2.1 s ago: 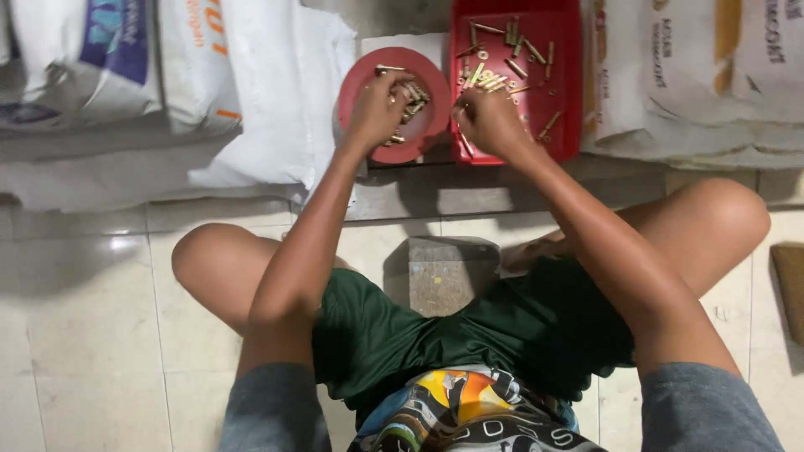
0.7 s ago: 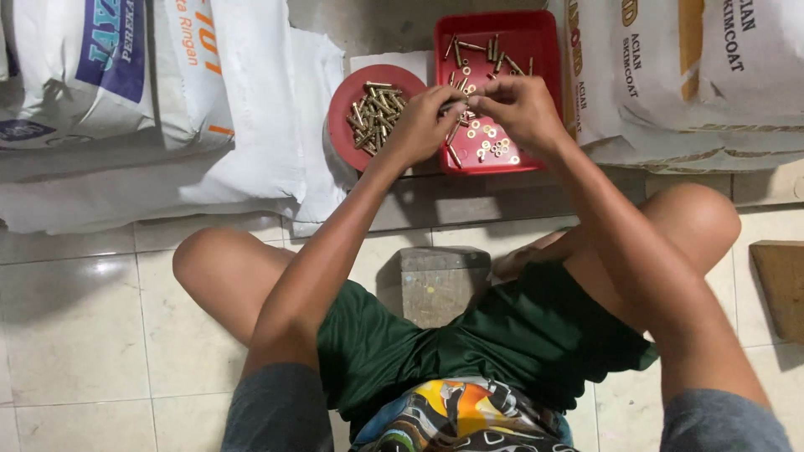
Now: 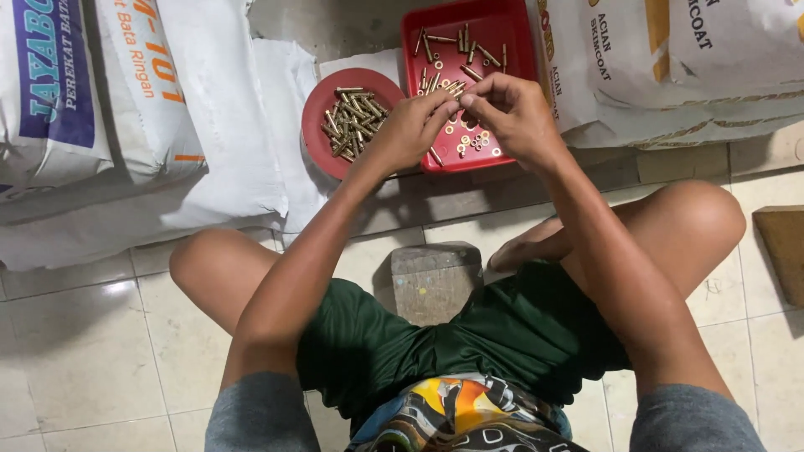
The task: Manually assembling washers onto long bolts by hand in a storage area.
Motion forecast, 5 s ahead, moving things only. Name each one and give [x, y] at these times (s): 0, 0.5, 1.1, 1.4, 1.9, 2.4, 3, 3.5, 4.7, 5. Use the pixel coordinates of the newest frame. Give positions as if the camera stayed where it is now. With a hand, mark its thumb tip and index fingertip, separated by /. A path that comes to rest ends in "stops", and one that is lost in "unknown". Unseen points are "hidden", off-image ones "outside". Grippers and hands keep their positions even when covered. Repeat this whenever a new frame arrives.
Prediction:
brass-colored anchor bolt: [457, 100] [451, 100] [454, 101] [452, 101] [452, 103] [447, 104] stops
left hand: [457, 106]/[448, 124] [449, 99]/[442, 125] [450, 102]/[445, 126] [449, 101]/[448, 125] [454, 99]/[456, 121] [458, 113]/[455, 102] [456, 105]/[457, 98] [455, 108]/[455, 98] stops

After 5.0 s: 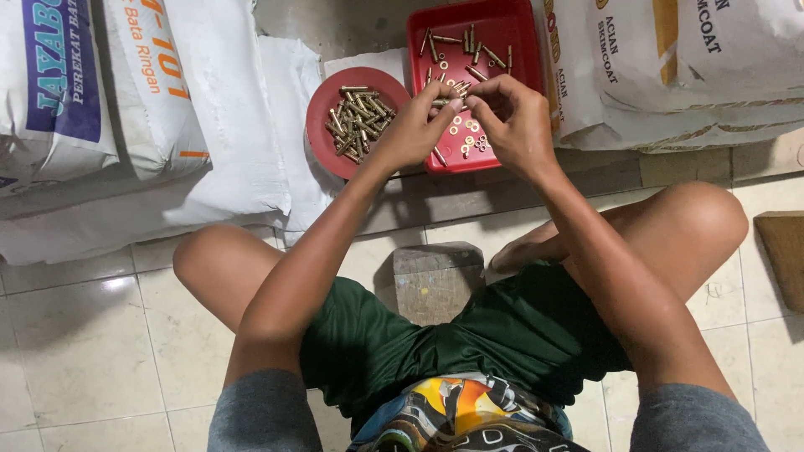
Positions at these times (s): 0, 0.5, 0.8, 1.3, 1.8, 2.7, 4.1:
left hand: [461, 103]/[461, 103] [460, 101]/[456, 107] [464, 97]/[459, 116] [460, 90]/[454, 112] [451, 86]/[456, 98] [450, 92]/[456, 91] [423, 95]/[414, 42]
right hand: [469, 99]/[468, 95] [482, 83]/[480, 73] [463, 112]/[459, 92] [459, 107]/[465, 92] [459, 103]/[461, 88] [477, 90]/[474, 73] [449, 88]/[460, 48]

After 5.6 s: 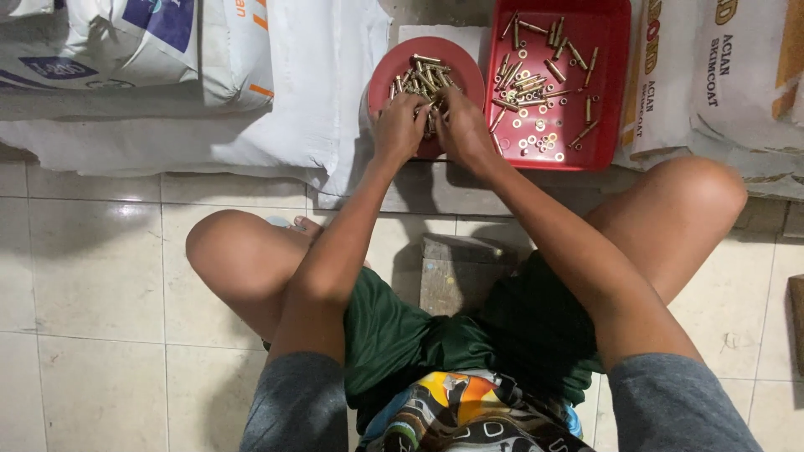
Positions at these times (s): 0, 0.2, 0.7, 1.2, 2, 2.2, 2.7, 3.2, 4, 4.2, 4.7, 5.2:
brass-colored anchor bolt: hidden [459, 86] [548, 90] [553, 94] [542, 90] stops
left hand: [427, 106]/[425, 105] [460, 81]/[463, 84] [539, 93]/[545, 88] [549, 91]/[543, 104] [549, 98]/[547, 91] [548, 100]/[545, 91] [547, 102]/[548, 89] [548, 99]/[551, 86] stops
right hand: [434, 114]/[435, 96] [481, 77]/[475, 69] [567, 82]/[562, 100] [567, 91]/[564, 95] [571, 88]/[561, 94] [560, 102]/[565, 90] [562, 93]/[555, 102] [560, 95]/[559, 88] [566, 89]/[553, 105] [560, 98]/[557, 85] [567, 90]/[555, 109] [569, 91]/[558, 94]

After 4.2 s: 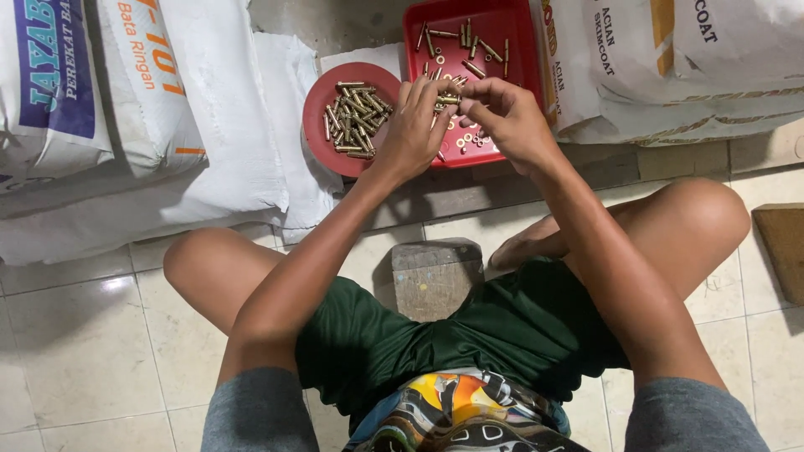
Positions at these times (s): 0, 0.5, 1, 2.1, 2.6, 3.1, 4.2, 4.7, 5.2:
brass-colored anchor bolt: [448, 100] [451, 98] [451, 99] [447, 100] [447, 97] [449, 98] [483, 87] [460, 77] [445, 107]
left hand: [453, 107]/[453, 91] [454, 106]/[456, 90] [455, 107]/[457, 90] [451, 106]/[451, 90] [452, 104]/[453, 89] [454, 102]/[455, 89] [490, 100]/[490, 83] [471, 92]/[473, 69] [453, 121]/[453, 102]
right hand: [462, 104]/[458, 92] [466, 96]/[461, 114] [468, 96]/[461, 100] [464, 103]/[458, 100] [464, 98]/[458, 92] [466, 99]/[460, 98] [503, 96]/[502, 79] [478, 86]/[483, 60] [461, 120]/[461, 97]

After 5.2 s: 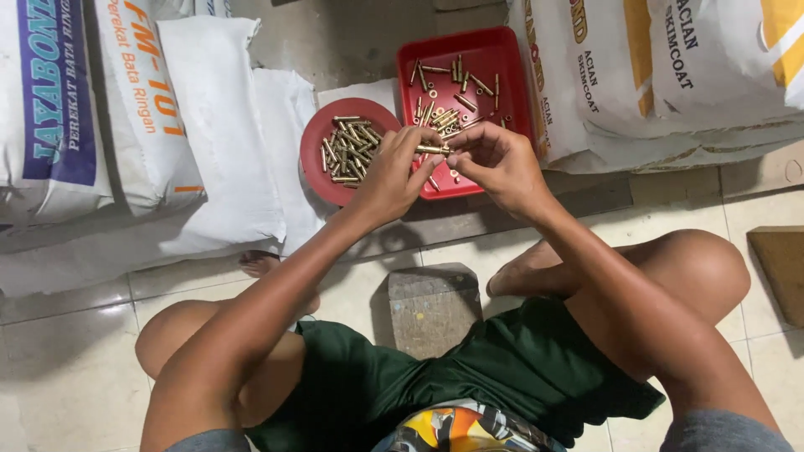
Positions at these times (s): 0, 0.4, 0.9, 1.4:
right hand: [449, 162]/[449, 140] [460, 152]/[458, 139] [466, 142]/[462, 139] [457, 152]/[453, 145]

